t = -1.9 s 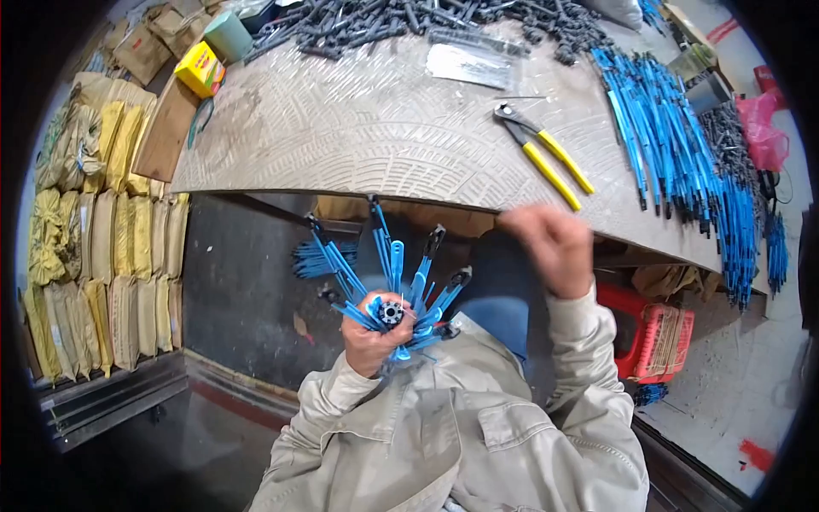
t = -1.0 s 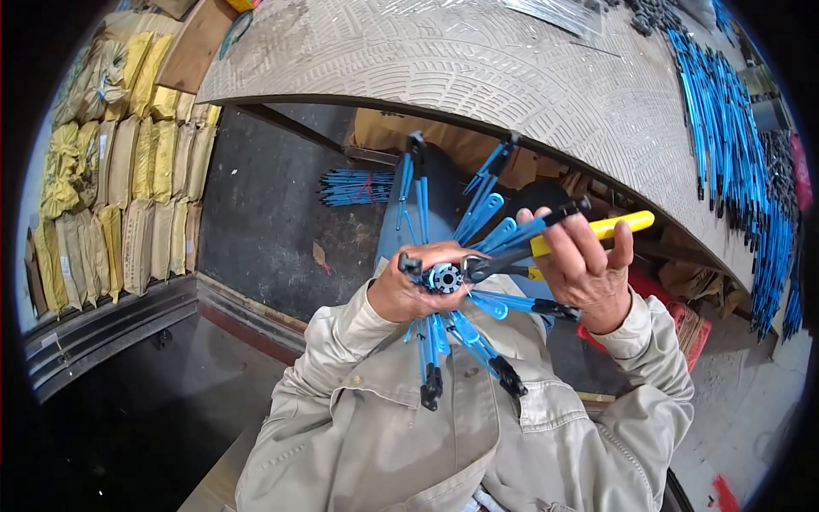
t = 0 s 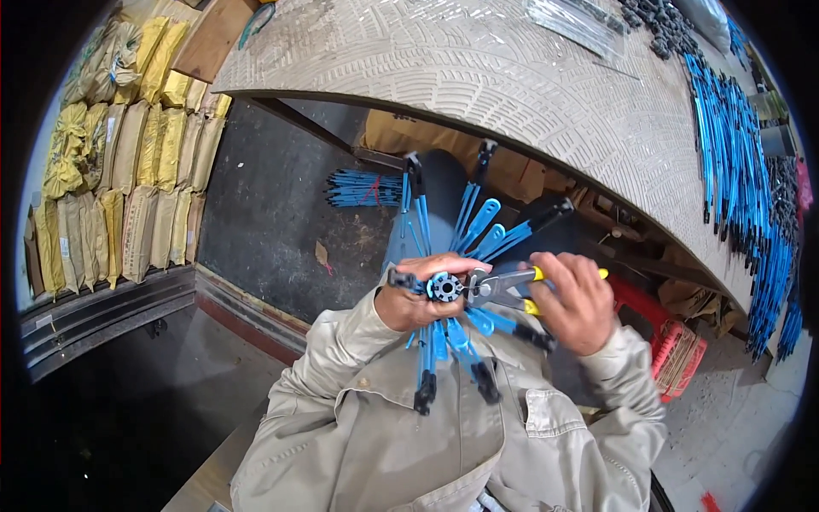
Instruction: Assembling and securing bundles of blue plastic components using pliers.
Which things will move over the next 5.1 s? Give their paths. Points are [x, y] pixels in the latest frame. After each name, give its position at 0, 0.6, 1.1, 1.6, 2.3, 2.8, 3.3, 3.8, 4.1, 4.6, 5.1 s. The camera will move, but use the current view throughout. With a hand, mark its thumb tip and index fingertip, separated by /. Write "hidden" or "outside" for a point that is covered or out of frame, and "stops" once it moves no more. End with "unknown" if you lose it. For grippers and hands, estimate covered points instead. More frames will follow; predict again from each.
yellow-handled pliers: [525, 288] [521, 313] [519, 317] [518, 314] [531, 290] [582, 219] [623, 151] [632, 140] stops
blue umbrella frame with hub: [447, 279] [450, 297] [449, 304] [450, 302] [468, 281] [477, 283] [452, 216] [408, 216] [407, 134] [267, 73] [303, 12]
left hand: [466, 311]/[487, 272] [475, 342]/[487, 283] [476, 340]/[490, 289] [476, 342]/[487, 293] [490, 323]/[488, 275] [478, 338]/[486, 289] [451, 233]/[461, 211] [401, 242]/[365, 148] [393, 306]/[272, 108] [251, 78]/[276, 55] [305, 45]/outside
right hand: [537, 282]/[540, 268] [546, 308]/[544, 282] [543, 312]/[542, 279] [539, 334]/[529, 310] [543, 306]/[563, 297] unknown

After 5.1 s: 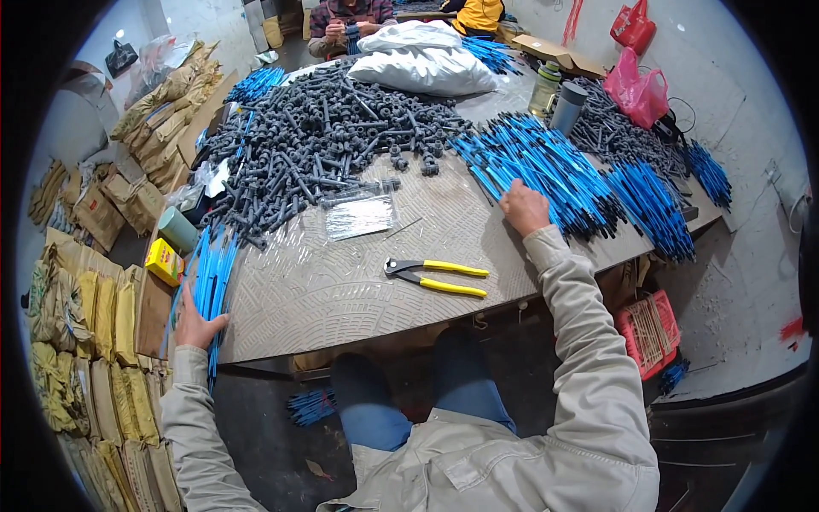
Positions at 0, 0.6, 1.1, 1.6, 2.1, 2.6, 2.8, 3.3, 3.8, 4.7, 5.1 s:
blue umbrella frame with hub: [205, 292] [212, 311] stops
bundle of blue umbrella ribs: hidden [424, 191] [364, 318] [330, 350] [329, 355] [352, 341] [325, 367] [318, 364] [322, 381] [362, 399] [335, 397]
left hand: [217, 318]/[184, 281] [338, 294]/[301, 257] [317, 290]/[319, 274] [287, 323]/[289, 311] [302, 320]/[313, 299] [321, 335]/[331, 296] [279, 356]/[288, 323] [236, 371]/[238, 326] [237, 382]/[238, 359] [364, 392]/[382, 375] [355, 395]/[329, 358]
right hand: [507, 196]/[516, 194] [467, 261]/[463, 254] [411, 358]/[405, 350] [501, 197]/[508, 193] [471, 341]/[462, 354] [430, 374]/[424, 381] [413, 393]/[407, 398] [425, 349]/[415, 343] [519, 166]/[548, 154] [553, 187]/[551, 180] [426, 418]/[414, 401]

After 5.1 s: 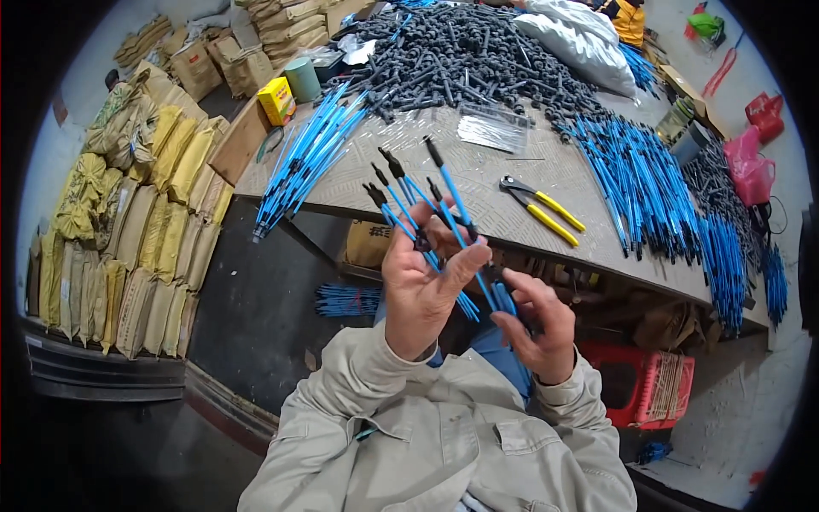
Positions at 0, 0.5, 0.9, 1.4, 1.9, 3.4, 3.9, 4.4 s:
bundle of blue umbrella ribs: [429, 250] [437, 252] [417, 293] [456, 278] [451, 268] [449, 277] [407, 227] [414, 251]
left hand: [461, 246]/[448, 206] [433, 232]/[430, 202] [345, 269]/[346, 234] [461, 257]/[475, 260] [450, 239]/[467, 238] [447, 252]/[459, 242] [431, 218]/[424, 198] [410, 227]/[409, 213]
right hand: [496, 316]/[497, 291] [488, 301]/[490, 275] [630, 216]/[640, 225] [633, 217]/[639, 223] [615, 202]/[616, 190] [594, 219]/[601, 223] [494, 310]/[498, 307] [480, 303]/[482, 299]

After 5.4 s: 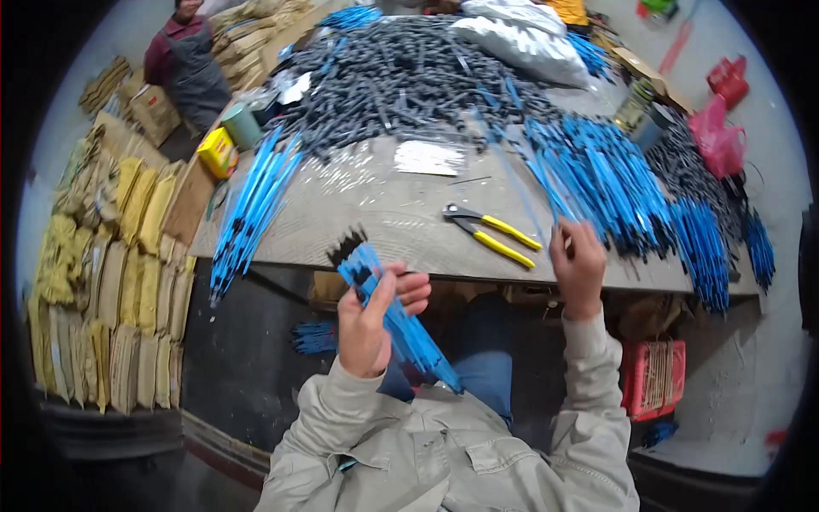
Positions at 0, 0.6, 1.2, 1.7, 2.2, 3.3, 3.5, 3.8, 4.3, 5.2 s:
bundle of blue umbrella ribs: [394, 314] [345, 292] [364, 336] [354, 295] [366, 293] [445, 306] [448, 306] [444, 304] [419, 311] [379, 393]
left hand: [386, 280]/[400, 272] [328, 264]/[324, 245] [368, 322]/[386, 302] [341, 277]/[358, 260] [342, 269]/[361, 254] [460, 336]/[464, 328] [464, 336]/[469, 324] [465, 332]/[469, 318] [460, 349]/[469, 331] [377, 362]/[440, 383]
right hand: [557, 226]/[559, 217] [505, 270]/[502, 264] [601, 183]/[602, 177] [477, 314]/[470, 299] [468, 326]/[462, 309] [444, 322]/[440, 309] [448, 319]/[445, 308] [453, 317]/[451, 313] [528, 272]/[478, 228] [461, 286]/[374, 286]

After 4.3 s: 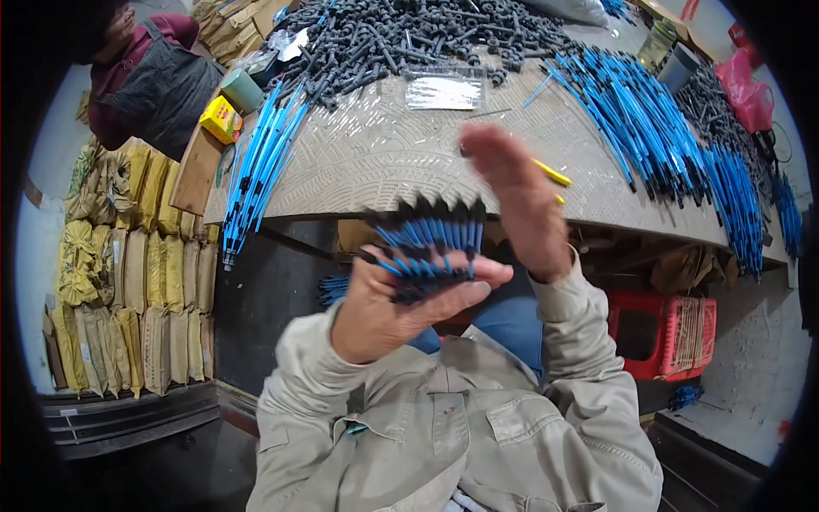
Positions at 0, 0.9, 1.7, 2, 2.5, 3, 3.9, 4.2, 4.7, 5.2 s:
bundle of blue umbrella ribs: [429, 250] [389, 346] [408, 201] [409, 193] [404, 195] [408, 193] [408, 195] [407, 193] [410, 195] [414, 199]
thin metal wire: hidden hidden hidden [436, 99] [437, 125] [440, 179] [435, 179] [431, 179] [422, 179] [414, 183]
left hand: [477, 293]/[487, 271] [384, 311]/[455, 332] [429, 235]/[435, 214] [420, 228]/[435, 197] [414, 216]/[430, 191] [419, 221]/[431, 194] [415, 223]/[423, 194] [422, 221]/[431, 196] [413, 210]/[430, 202] [405, 210]/[422, 217]
right hand: [550, 199]/[488, 153] [477, 222]/[384, 229] [451, 93]/[453, 92] [446, 96]/[452, 95] [467, 119]/[452, 108] [458, 189]/[445, 171] [458, 190]/[438, 170] [448, 191]/[436, 173] [444, 190]/[432, 175] [440, 189]/[423, 174]

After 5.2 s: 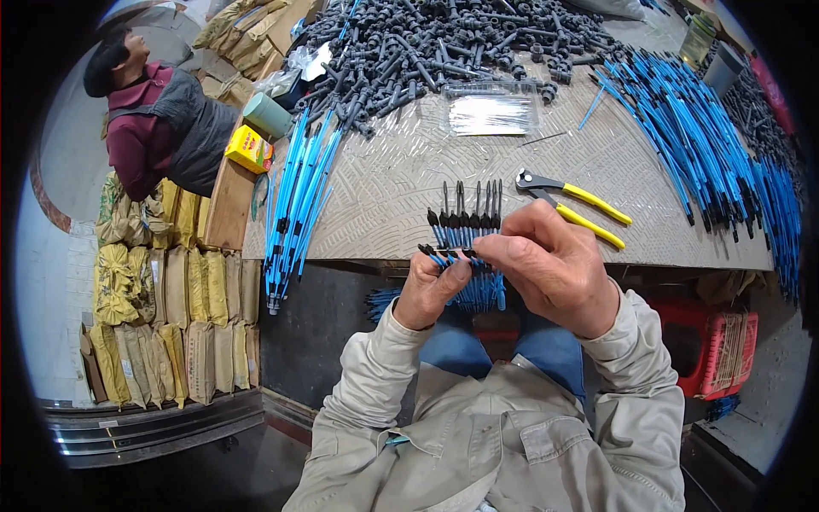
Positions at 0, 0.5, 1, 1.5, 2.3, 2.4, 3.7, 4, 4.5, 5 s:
thin metal wire: [471, 248] [475, 247] hidden hidden hidden hidden [467, 278] [472, 248] [452, 232] [463, 236]
left hand: [459, 264]/[477, 268] [419, 262]/[473, 256] [425, 256]/[481, 259] [418, 268]/[489, 261] [404, 270]/[479, 247] [404, 273]/[480, 249] [496, 297]/[507, 274] [494, 280]/[504, 257] [492, 273]/[497, 256] [496, 274]/[496, 260]
right hand: [500, 252]/[482, 241] [506, 256]/[494, 246] [495, 261]/[461, 240] [513, 256]/[468, 235] [508, 264]/[477, 252] [507, 266]/[478, 253] [484, 121]/[473, 118] [497, 102]/[499, 106] [509, 144]/[502, 139] [536, 199]/[522, 191]

